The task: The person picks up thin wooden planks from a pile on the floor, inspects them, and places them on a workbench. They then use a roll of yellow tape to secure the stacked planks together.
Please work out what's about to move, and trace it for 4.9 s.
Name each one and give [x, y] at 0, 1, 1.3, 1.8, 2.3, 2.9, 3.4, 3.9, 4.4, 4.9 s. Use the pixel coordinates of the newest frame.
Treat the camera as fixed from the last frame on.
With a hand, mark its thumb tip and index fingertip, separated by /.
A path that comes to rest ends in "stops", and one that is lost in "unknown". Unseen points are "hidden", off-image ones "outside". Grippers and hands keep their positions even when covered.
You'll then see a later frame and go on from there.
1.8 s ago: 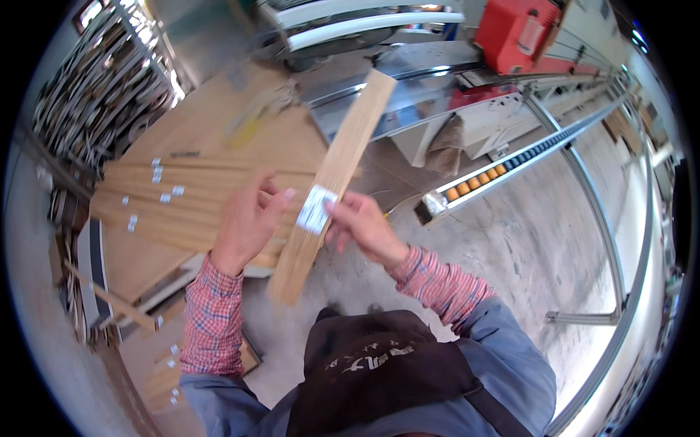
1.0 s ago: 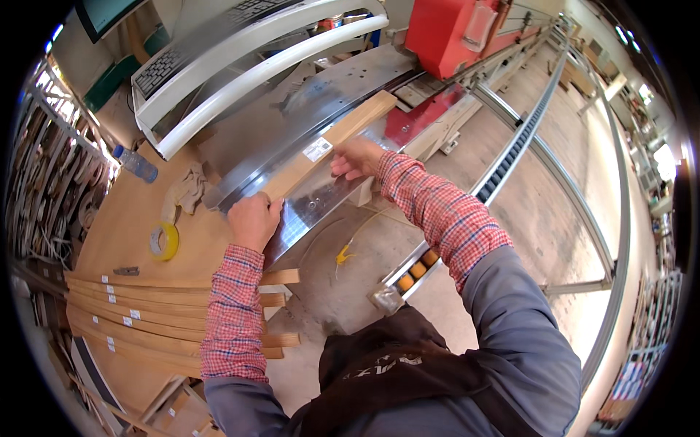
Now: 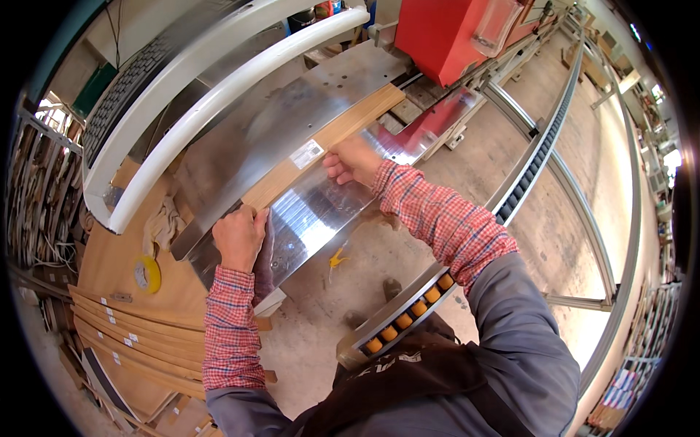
short wide wooden plank with label: [318, 146] [386, 98] hidden hidden hidden hidden hidden hidden hidden hidden
medium thin wooden plank with label: [113, 406] [113, 406] [113, 406] [113, 406] [113, 406] outside outside outside outside outside
left hand: [265, 210]/[251, 219] [366, 130]/[348, 138] [399, 101]/[389, 106] [296, 276]/[282, 270] outside [179, 420]/[184, 415] outside/[248, 431] [261, 431]/[265, 422] [257, 419]/[258, 408] [264, 429]/[271, 417]
right hand: [329, 147]/[326, 156] [405, 96]/[400, 101] [441, 135]/[439, 144] [482, 202]/[471, 198] [253, 390]/[247, 384] [188, 375]/[185, 367] [189, 397]/[185, 392] [204, 410]/[203, 404] [206, 411]/[203, 408] [213, 416]/[208, 412]

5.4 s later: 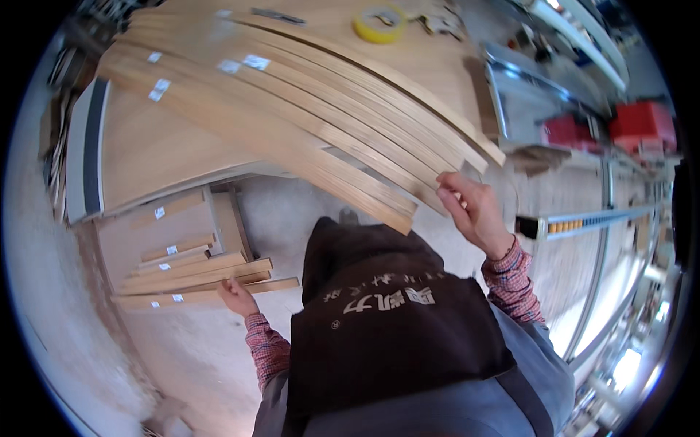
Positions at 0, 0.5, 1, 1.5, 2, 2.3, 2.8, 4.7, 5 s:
roll of yellow tape: [380, 24] [380, 24] [380, 24] [380, 24] [380, 24] [380, 24] [380, 24] [337, 140] [327, 162]
long thin wooden plank with label: [257, 144] [257, 144] [257, 144] [261, 152] [243, 159] [244, 151] [248, 148] [263, 97] [263, 97]
left hand: [235, 276]/[229, 277] [291, 119]/[293, 84] [331, 67]/[339, 49] [337, 65]/[342, 55] [334, 65]/[341, 52] [335, 64]/[341, 52] [336, 62]/[340, 52] [326, 162]/[329, 147] [319, 175]/[322, 161]
right hand: [441, 198]/[440, 189] [443, 226]/[433, 225] [391, 241]/[388, 230] [402, 223]/[394, 214] [348, 226]/[339, 221] [359, 208]/[337, 208] [324, 183]/[300, 188] [330, 173]/[346, 169] [323, 190]/[333, 188]

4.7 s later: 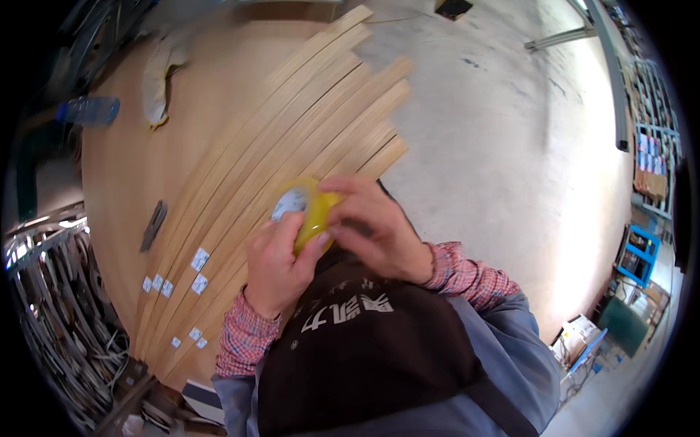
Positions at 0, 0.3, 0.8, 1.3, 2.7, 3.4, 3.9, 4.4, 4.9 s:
roll of yellow tape: [303, 215] [325, 237] [307, 245] [331, 234] [242, 296] [229, 304] [245, 293] stops
long thin wooden plank with label: [243, 290] [243, 290] [297, 239] [286, 254] stops
long thin wooden plank with label: [241, 276] [241, 276] [283, 230] [275, 242] stops
left hand: [324, 233]/[308, 224] [336, 244]/[321, 233] [307, 251]/[299, 244] [330, 237]/[324, 230] [251, 303]/[237, 279] [272, 277]/[257, 256] [335, 240]/[317, 199] [330, 233]/[315, 199] [326, 234]/[314, 203]
right hand: [336, 233]/[339, 219] [353, 247]/[356, 242] [396, 127]/[391, 132] [375, 219]/[376, 187] [446, 125]/[448, 132] [430, 122]/[431, 127] [430, 130]/[430, 133] [424, 129]/[425, 134] [419, 128]/[418, 129]

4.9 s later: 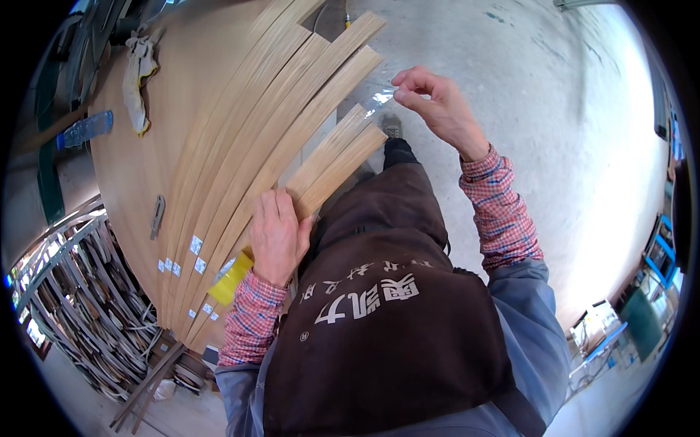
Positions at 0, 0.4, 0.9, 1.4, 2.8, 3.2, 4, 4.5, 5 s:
left hand: [304, 218]/[286, 189] [306, 220]/[286, 190] [304, 219]/[286, 189] [304, 216]/[288, 189] [312, 209]/[296, 192] [314, 201]/[299, 191] [246, 266]/[237, 246] [239, 277]/[242, 261] [240, 273]/[247, 265]
right hand: [398, 96]/[399, 95] [384, 107]/[388, 111] [370, 121]/[346, 124] [411, 106]/[366, 106] [337, 235]/[309, 205] [348, 220]/[316, 195] [293, 262]/[268, 245] [287, 262]/[258, 242] [164, 209]/[155, 206]

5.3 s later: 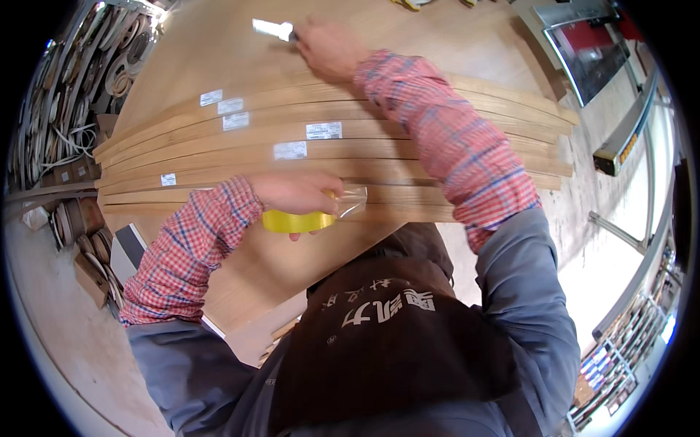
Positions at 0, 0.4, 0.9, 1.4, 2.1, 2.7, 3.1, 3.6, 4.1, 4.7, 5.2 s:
roll of yellow tape: [299, 215] [297, 210] [298, 216] [287, 210] [199, 225] [450, 226] [517, 213] [477, 163] [410, 155] [438, 173] [438, 173]
metal utility knife: [287, 33] [396, 221] [368, 209] [371, 225] [295, 207] [311, 223] [311, 223] [311, 223] [311, 223] [311, 223] hidden
long thin wooden plank with label: [323, 172] [323, 172] [323, 172] [323, 172] [323, 172] [323, 172] [323, 172] [323, 172] [323, 172] [323, 172] [359, 162]
long thin wooden plank with label: [325, 151] [325, 151] [325, 151] [325, 151] [325, 151] [325, 151] [325, 151] [325, 151] [325, 151] [325, 151] [361, 144]
left hand: [336, 209]/[336, 206] [336, 204]/[337, 201] [329, 207]/[333, 202] [311, 196]/[322, 187] [169, 214]/[183, 179] [428, 202]/[442, 179] [498, 206]/[503, 190] [439, 176]/[437, 136] [380, 159]/[378, 131] [427, 173]/[442, 140] [443, 186]/[459, 148]
right hand: [298, 43]/[306, 39] [410, 231]/[406, 239] [375, 223]/[374, 219] [380, 238]/[377, 229] [306, 222]/[306, 178] [481, 203]/[478, 186] [509, 198]/[497, 193] [546, 183]/[541, 182] [563, 180]/[563, 180] stops

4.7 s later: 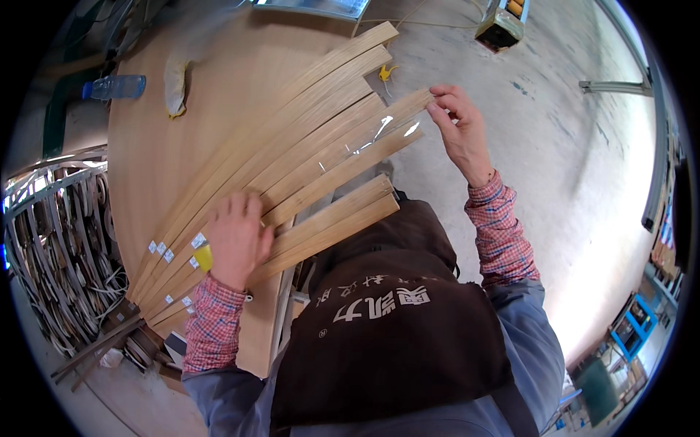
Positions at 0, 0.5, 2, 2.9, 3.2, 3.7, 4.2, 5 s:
left hand: [265, 228]/[256, 197] [292, 225]/[277, 189] [313, 221]/[297, 182] [321, 211]/[306, 170] [371, 179]/[357, 133] [371, 175]/[360, 135] [373, 176]/[362, 137] [375, 167]/[367, 136]
right hand: [430, 107]/[433, 107] [432, 109]/[433, 109] [439, 122]/[438, 124] [436, 125]/[436, 128] [435, 125]/[436, 128] [432, 124]/[435, 127] [435, 123]/[437, 123] [388, 192]/[393, 143]

